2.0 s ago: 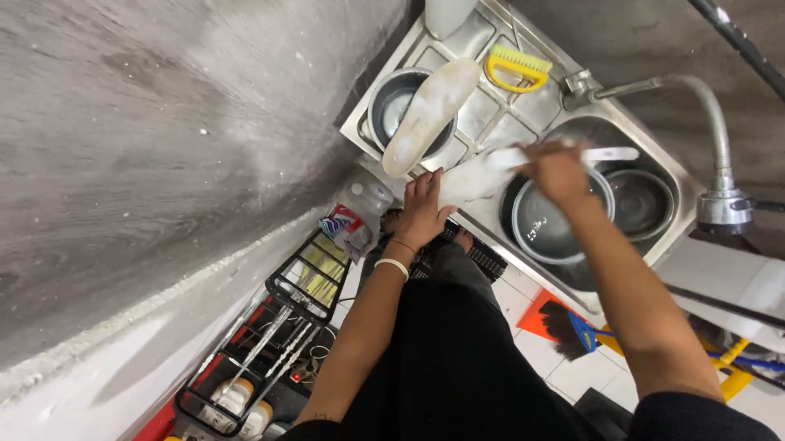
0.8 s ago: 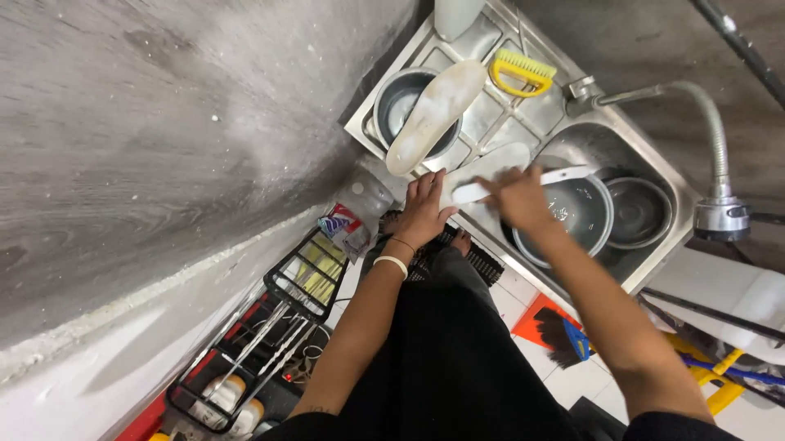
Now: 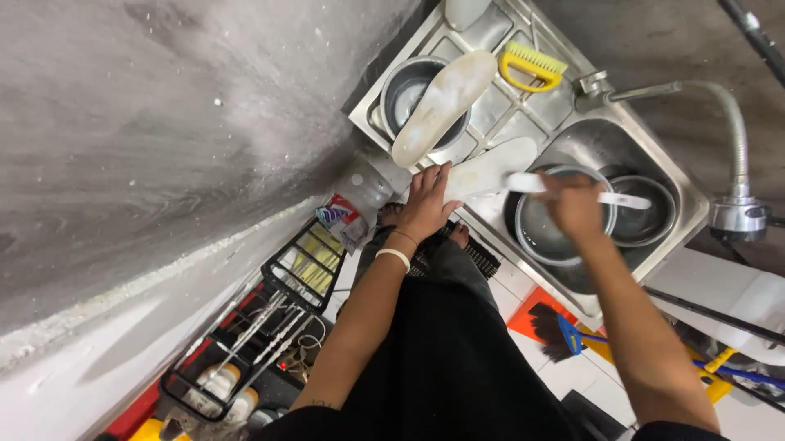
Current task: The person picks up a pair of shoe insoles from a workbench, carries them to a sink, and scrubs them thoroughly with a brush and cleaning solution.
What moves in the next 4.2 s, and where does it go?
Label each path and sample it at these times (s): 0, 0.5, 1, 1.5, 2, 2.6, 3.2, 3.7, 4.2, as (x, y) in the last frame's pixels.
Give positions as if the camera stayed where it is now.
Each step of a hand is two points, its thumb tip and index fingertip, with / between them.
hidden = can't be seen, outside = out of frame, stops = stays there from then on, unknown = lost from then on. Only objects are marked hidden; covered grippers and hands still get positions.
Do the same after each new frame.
white long-handled brush: (578, 191) (511, 197) (590, 184) (511, 190) (560, 193) (574, 190) (569, 163) (546, 152) (570, 151)
right hand: (527, 196)/(526, 174) (487, 201)/(481, 181) (538, 186)/(539, 168) (487, 198)/(486, 182) (516, 199)/(519, 180) (519, 195)/(522, 173) (530, 172)/(524, 158) (501, 169)/(500, 156) (529, 160)/(528, 139)

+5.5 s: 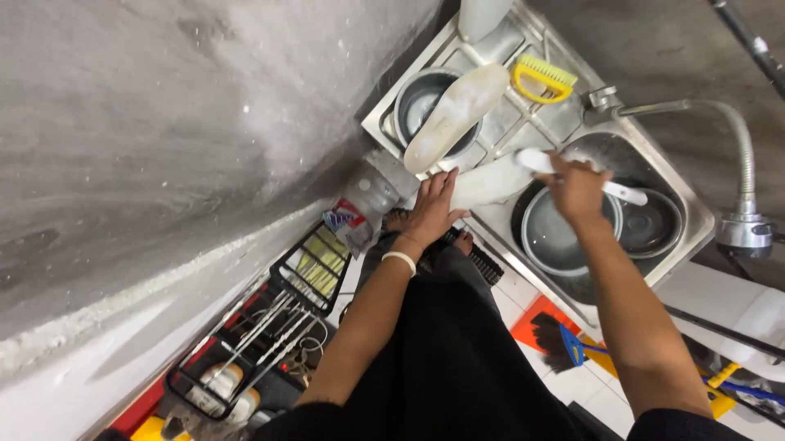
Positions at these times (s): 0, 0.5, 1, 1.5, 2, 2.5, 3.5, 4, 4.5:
white shoe insole: (482, 185) (484, 185) (485, 184) (488, 183) (487, 180) (481, 187) (532, 192) (516, 210) (504, 203)
white long-handled brush: (581, 178) (588, 177) (586, 178) (544, 195) (574, 176) (540, 173) (611, 267) (617, 299) (612, 102)
left hand: (469, 211)/(455, 168) (468, 214)/(457, 170) (468, 215)/(459, 171) (468, 215)/(457, 172) (467, 215)/(455, 169) (470, 218)/(440, 163) (515, 249)/(490, 224) (526, 193)/(536, 188) (494, 195)/(490, 185)
right hand: (542, 182)/(537, 168) (546, 185)/(544, 171) (547, 187)/(544, 173) (523, 191)/(524, 179) (530, 184)/(529, 174) (512, 183)/(505, 174) (612, 260)/(613, 253) (626, 296)/(614, 289) (612, 104)/(612, 98)

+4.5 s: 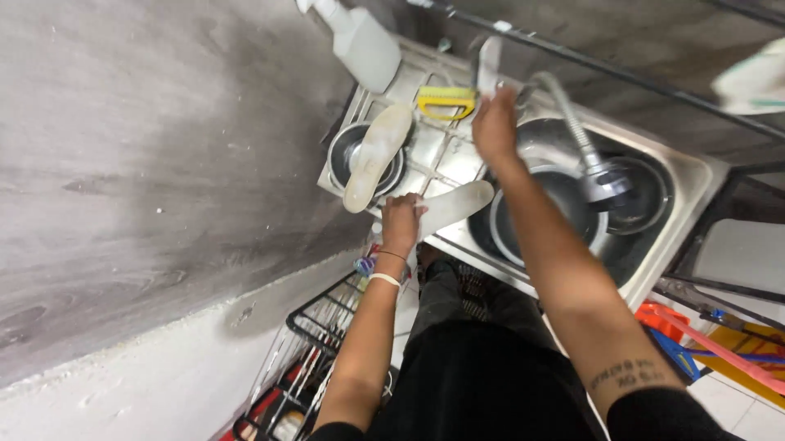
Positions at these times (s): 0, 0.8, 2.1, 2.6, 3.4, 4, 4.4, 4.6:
white shoe insole: (439, 212) (433, 209) (399, 218) (402, 218) (398, 216) (395, 215) (400, 214) (403, 215)
white long-handled brush: (491, 96) (594, 242) (498, 225) (480, 228) (474, 228) (445, 222) (469, 228) (479, 222)
left hand: (425, 207)/(421, 199) (428, 235)/(426, 214) (416, 238)/(408, 224) (422, 242)/(410, 224) (417, 246)/(407, 223) stops
right hand: (489, 98)/(491, 93) (578, 234)/(585, 223) (464, 220)/(461, 208) (450, 227)/(447, 213) (441, 220)/(436, 207) (423, 216)/(423, 204) (445, 218)/(445, 205) (448, 218)/(444, 206)

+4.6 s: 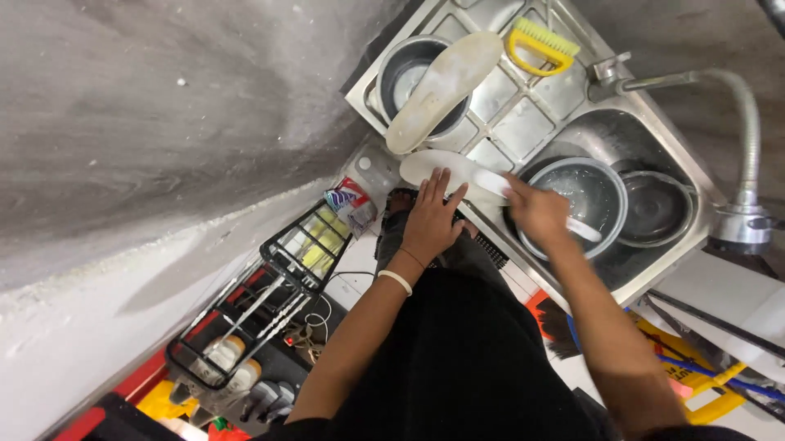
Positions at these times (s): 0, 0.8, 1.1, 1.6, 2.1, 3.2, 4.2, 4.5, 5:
white shoe insole: (456, 175) (456, 176) (453, 176) (454, 180) (451, 178) (459, 180) (461, 180) (468, 187) (486, 185)
white long-handled brush: (537, 207) (526, 195) (518, 199) (556, 221) (514, 207) (543, 215) (590, 237) (579, 239) (505, 242)
left hand: (460, 221)/(465, 184) (458, 221)/(465, 185) (453, 221)/(453, 177) (439, 218)/(441, 166) (435, 218)/(432, 158) (429, 219)/(435, 158) (440, 194)/(449, 167) (464, 204)/(476, 163) (468, 222)/(475, 195)
right hand: (503, 193)/(500, 177) (504, 188)/(501, 173) (488, 192)/(501, 183) (513, 206)/(531, 208) (478, 196)/(496, 199) (502, 204)/(519, 210) (566, 216)/(573, 219) (567, 240)/(575, 220) (502, 237)/(502, 210)

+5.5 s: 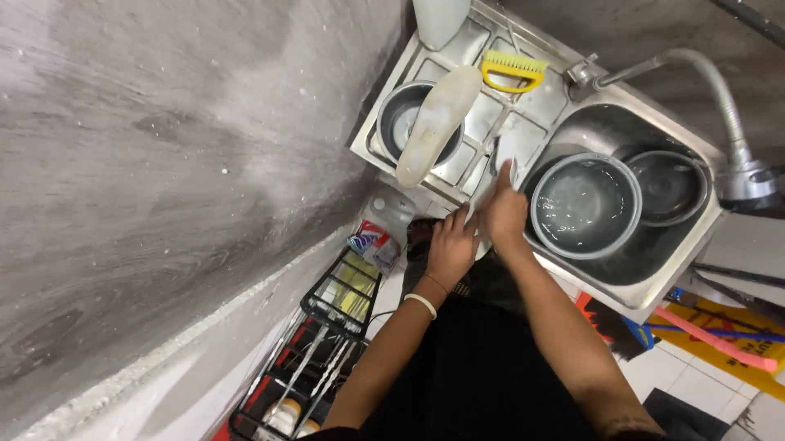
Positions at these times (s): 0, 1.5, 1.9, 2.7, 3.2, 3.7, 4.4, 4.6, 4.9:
white shoe insole: (483, 206) (497, 209) (503, 208) stops
white long-handled brush: (504, 190) (560, 238) (577, 231) (574, 153) (581, 183) (621, 210) (572, 173) (591, 167) (559, 187)
left hand: (476, 238)/(478, 216) (486, 234)/(483, 212) (503, 222)/(503, 195) stops
right hand: (486, 198)/(500, 173) (555, 251)/(547, 222) (572, 226)/(576, 220) (522, 163)/(524, 157) (535, 168)/(538, 165) (598, 190)/(605, 179) (523, 173)/(517, 167) (535, 169)/(528, 161) (518, 177)/(512, 165)

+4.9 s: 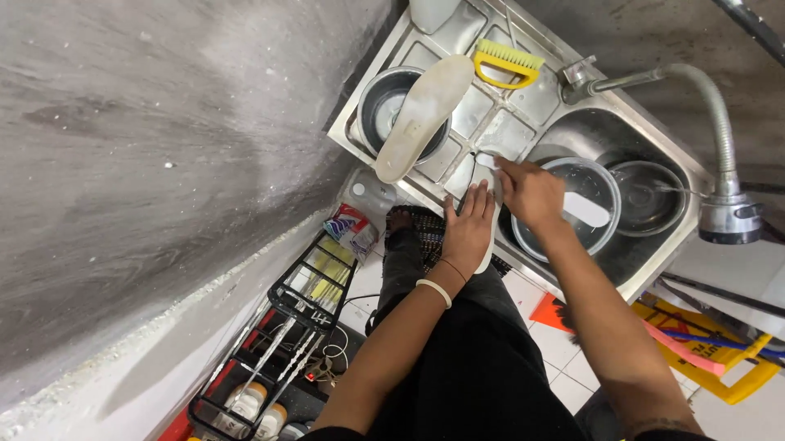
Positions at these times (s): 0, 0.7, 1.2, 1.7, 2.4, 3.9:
white long-handled brush: (543, 190) (545, 190) (560, 185) (553, 213) (566, 193) (563, 191)
right hand: (502, 176)/(497, 162) (509, 177)/(504, 163) (514, 171)/(509, 162) (518, 179)/(516, 170) (521, 175)/(518, 165) (522, 170)/(521, 161)

